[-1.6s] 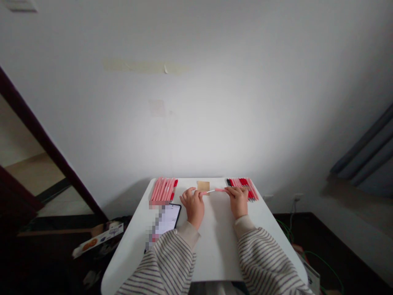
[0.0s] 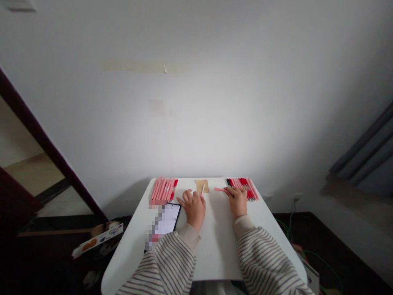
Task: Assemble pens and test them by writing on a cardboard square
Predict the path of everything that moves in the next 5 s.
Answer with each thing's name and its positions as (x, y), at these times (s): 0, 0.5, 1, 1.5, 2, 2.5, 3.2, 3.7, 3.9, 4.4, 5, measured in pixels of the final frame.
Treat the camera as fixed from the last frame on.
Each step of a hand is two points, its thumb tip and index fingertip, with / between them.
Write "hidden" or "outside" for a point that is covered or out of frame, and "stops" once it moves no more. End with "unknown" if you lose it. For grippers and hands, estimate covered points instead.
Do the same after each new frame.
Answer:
pink pen barrel: (223, 189) (219, 193) (216, 196) (215, 197) (215, 197) (218, 196) (219, 193) (219, 193) (219, 193) (218, 196) (218, 197)
left hand: (201, 197)/(198, 196) (202, 197)/(199, 195) (208, 200)/(208, 197) (208, 200)/(208, 199) (208, 200)/(209, 199) (208, 199)/(208, 198) (207, 198)/(207, 199) (208, 199)/(207, 200) (207, 199)/(207, 199) (212, 200)/(212, 199) (213, 199)/(213, 200)
right hand: (226, 189)/(224, 189) (222, 191)/(221, 190) (220, 193)/(219, 193) (220, 194)/(217, 193) (220, 195)/(217, 194) (223, 195)/(219, 193) stops

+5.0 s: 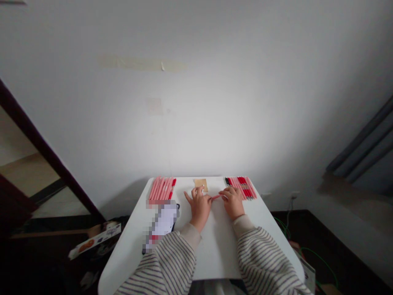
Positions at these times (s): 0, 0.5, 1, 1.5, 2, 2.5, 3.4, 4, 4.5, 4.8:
left hand: (212, 199)/(212, 200) (211, 199)/(212, 200) (211, 199)/(211, 199) (212, 200)/(210, 200) (211, 200)/(210, 199) (207, 197)/(206, 194) (201, 195)/(201, 194) stops

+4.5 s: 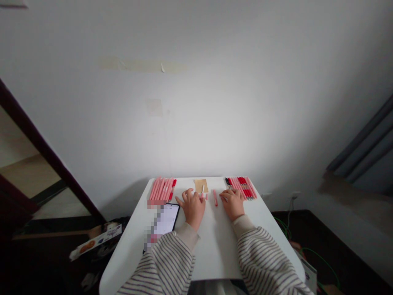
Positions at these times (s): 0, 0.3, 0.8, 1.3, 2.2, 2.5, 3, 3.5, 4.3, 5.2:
white pen refill: (203, 190) (204, 190) (208, 195) (211, 196) (213, 193) (213, 192) (215, 192) (216, 191) (216, 191) (212, 194)
left hand: (202, 198)/(200, 197) (201, 196)/(200, 196) (208, 196)/(207, 197) (210, 198)/(210, 197) (206, 195)/(206, 195) (206, 195)/(205, 195) (203, 193)/(202, 194) (195, 195)/(193, 195) (194, 196)/(192, 196) (205, 197)/(206, 195)
right hand: (222, 197)/(219, 196) (222, 196)/(220, 194) (217, 196)/(214, 189) (216, 197)/(214, 195) (222, 193)/(219, 194) (223, 192)/(220, 194) (223, 192)/(221, 193) (223, 192)/(221, 193) (223, 193)/(220, 193) (220, 195)/(218, 195)

